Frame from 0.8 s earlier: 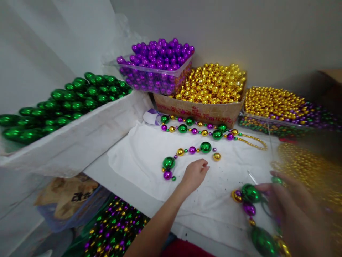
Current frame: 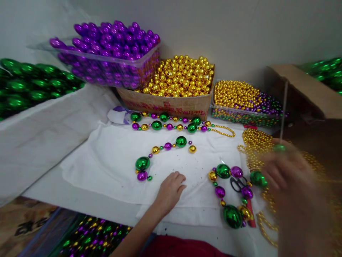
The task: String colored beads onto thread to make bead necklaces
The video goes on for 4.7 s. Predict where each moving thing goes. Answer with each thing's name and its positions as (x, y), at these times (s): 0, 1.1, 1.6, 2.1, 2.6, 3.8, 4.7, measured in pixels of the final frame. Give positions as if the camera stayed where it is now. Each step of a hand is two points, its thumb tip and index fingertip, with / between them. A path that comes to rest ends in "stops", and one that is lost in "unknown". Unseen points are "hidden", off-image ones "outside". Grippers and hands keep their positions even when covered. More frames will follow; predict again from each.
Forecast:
long beading needle: (284, 114) (211, 155) (191, 174) (192, 175) (194, 175) (209, 149) (191, 168)
small green bead: (279, 149) (224, 165) (206, 192) (204, 191) (199, 184) (204, 192) hidden
medium gold bead: (192, 149) (187, 153) (175, 153) (178, 156) (190, 168) (206, 185) (206, 194)
small purple bead: (190, 143) (190, 143) (190, 143) (190, 143) (190, 143) hidden (174, 147)
left hand: (183, 185)/(185, 183) (184, 152)/(188, 151) (171, 154)/(176, 152) (174, 157)/(178, 154) (185, 166)/(189, 162) (192, 144)/(195, 142) (172, 148)/(173, 144)
right hand: (280, 156)/(277, 142) (225, 170)/(219, 162) (208, 196)/(203, 189) (205, 195)/(201, 187) (201, 188)/(198, 181) (210, 166)/(211, 167) (204, 183)/(201, 183)

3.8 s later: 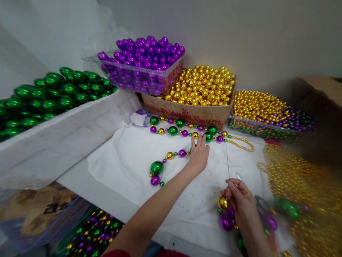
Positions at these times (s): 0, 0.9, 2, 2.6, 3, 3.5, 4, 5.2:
long beading needle: (228, 163) (207, 180) (206, 183) (205, 181) (199, 166) (215, 167) (220, 179) (208, 187)
medium gold bead: (223, 203) (222, 213) (222, 215) (221, 211) (220, 208) (219, 204) (224, 207) (218, 217)
small purple bead: hidden (189, 154) (187, 157) (196, 166) (218, 186) hidden hidden hidden
large green bead: (196, 151) (196, 151) (196, 151) (196, 151) (196, 151) (198, 151) (197, 161) (197, 170)
left hand: (209, 154)/(213, 153) (188, 156)/(190, 152) (185, 157)/(188, 158) (195, 165)/(199, 167) (211, 177)/(213, 178) (206, 156)/(204, 141) (205, 168)/(198, 153) (200, 180)/(198, 165)
right hand: (229, 182)/(228, 183) (222, 201)/(216, 198) (222, 205)/(216, 204) (215, 196)/(211, 196) (212, 187)/(210, 178) (225, 184)/(218, 184) (232, 197)/(225, 187) (220, 207)/(213, 199)

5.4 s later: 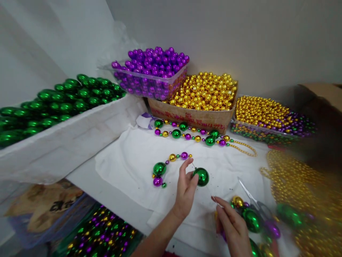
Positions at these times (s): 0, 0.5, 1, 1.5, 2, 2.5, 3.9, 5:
long beading needle: (209, 189) (185, 166) (197, 171) (207, 168) (221, 165) (212, 183) (212, 188) (217, 169)
strand of large multicolored beads: (251, 221) (251, 221) (251, 221) (231, 235) (233, 236) (234, 241) (233, 242) (231, 237)
medium gold bead: (217, 216) (214, 224) (211, 234) (214, 229) (219, 225) (219, 232) (219, 234) (216, 232)
large green bead: (201, 177) (201, 184) (206, 211) (215, 213) (227, 210) (232, 228) (230, 228) (222, 207)
small gold bead: (190, 156) (190, 156) (190, 156) (191, 155) (204, 155) (192, 159) (190, 164) hidden
left hand: (198, 176)/(189, 160) (192, 168)/(200, 170) (196, 160)/(205, 162) (190, 155)/(191, 156) (206, 159)/(207, 153) (191, 161)/(195, 157) (191, 166)/(193, 161) (196, 165)/(198, 159)
right hand: (219, 206)/(212, 201) (209, 197)/(210, 181) (205, 192)/(204, 195) (219, 193)/(216, 194) (234, 192)/(231, 191) (232, 213)/(230, 216) (227, 210)/(224, 213) (229, 195)/(229, 200)

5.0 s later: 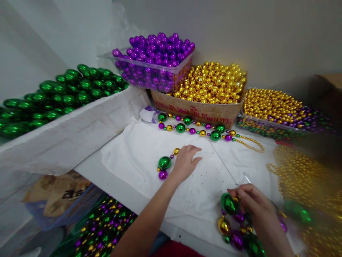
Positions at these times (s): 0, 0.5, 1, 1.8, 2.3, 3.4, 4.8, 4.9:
long beading needle: (224, 164) (226, 174) (229, 177) (225, 179) (220, 178) (205, 157) (226, 180) (222, 181)
strand of large multicolored beads: (239, 231) (240, 230) (244, 228) (242, 227) (239, 223) (239, 217) (241, 225) (241, 225)
medium gold bead: (224, 226) (227, 219) (229, 217) (229, 216) (226, 214) (227, 214) (219, 215) (219, 215)
large green bead: (230, 203) (236, 204) (242, 205) (242, 204) (232, 201) (217, 201) (231, 211) (231, 211)
medium purple bead: hidden (205, 155) (204, 163) (200, 160) (201, 159) (216, 191) hidden hidden
small green bead: (183, 150) (183, 150) (183, 150) (183, 150) (183, 150) (183, 150) (201, 158) (201, 158)
left hand: (202, 160)/(204, 153) (207, 161)/(208, 151) (203, 161)/(205, 155) (199, 161)/(199, 155) (202, 162)/(195, 150) (212, 166)/(216, 170) (203, 163)/(202, 156) (203, 163)/(201, 155)
right hand: (237, 191)/(236, 195) (245, 191)/(242, 194) (257, 199)/(255, 204) (251, 200)/(251, 206) (239, 200)/(238, 204) (215, 180)/(211, 183) (252, 217)/(242, 204) (252, 220)/(242, 208)

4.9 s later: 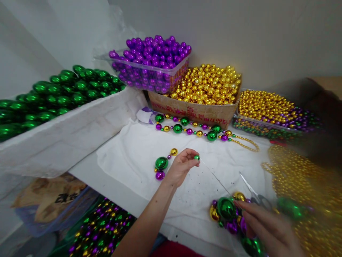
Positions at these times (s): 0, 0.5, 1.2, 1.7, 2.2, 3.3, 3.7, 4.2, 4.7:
long beading needle: (217, 179) (215, 179) (213, 181) (205, 158) (212, 141) hidden hidden (214, 160) (239, 162)
strand of large multicolored beads: (236, 221) (235, 221) (233, 222) (232, 221) (231, 215) (235, 220) (231, 216) stops
small green bead: (221, 223) (221, 223) (221, 223) (221, 223) (221, 218) (221, 232) (221, 225) stops
medium gold bead: (214, 213) (214, 213) (213, 216) (215, 217) (219, 208) (212, 230) (213, 220) stops
small purple bead: (214, 203) (214, 203) (211, 205) (211, 205) hidden (201, 225) (204, 211) stops
large green bead: (226, 209) (225, 208) (222, 205) (214, 193) (214, 189) (196, 215) (206, 197) stops
medium purple bead: hidden hidden hidden (216, 183) (212, 179) (198, 197) (215, 186) stops
small green bead: (197, 158) (194, 157) (199, 163) (207, 167) (216, 172) (225, 186) (228, 190) stops
medium gold bead: (174, 152) (174, 152) (174, 152) (174, 152) (174, 152) (174, 152) (174, 152) (174, 152) (217, 160)
left hand: (198, 162)/(197, 155) (196, 160)/(195, 154) (202, 168)/(201, 161) (213, 165)/(217, 167) (212, 169)/(212, 146) (208, 186)/(208, 190) (161, 162)/(163, 162) (171, 167)/(173, 164) (219, 167)/(220, 152)
right hand: (245, 216)/(236, 205) (242, 212)/(233, 202) (231, 206)/(223, 199) (216, 177)/(211, 167) (214, 161)/(209, 162) (256, 156)/(260, 153) (245, 168)/(244, 166) (213, 181)/(213, 187) (241, 184)/(237, 181)

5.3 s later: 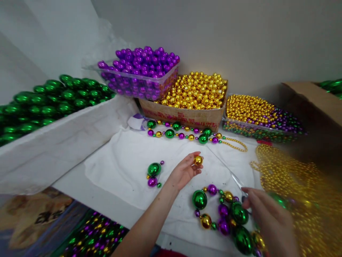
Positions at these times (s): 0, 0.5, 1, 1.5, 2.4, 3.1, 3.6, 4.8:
long beading needle: (222, 163) (207, 176) (206, 176) (205, 178) (198, 174) (194, 150) (188, 149) hidden
medium gold bead: (198, 160) (185, 158) (185, 159) (188, 161) (191, 166) (193, 171) (193, 185) (193, 185)
left hand: (195, 160)/(199, 154) (182, 157)/(185, 155) (183, 159)/(184, 155) (186, 163)/(186, 156) (190, 169)/(190, 162) (194, 158)/(200, 160) (191, 151)/(195, 152) (155, 186)/(157, 185)
right hand: (248, 194)/(244, 196) (228, 198)/(225, 200) (226, 198)/(223, 199) (220, 200)/(218, 197) (207, 191)/(204, 187) (196, 174)/(196, 162) (199, 158)/(198, 161) (192, 177)/(191, 181)

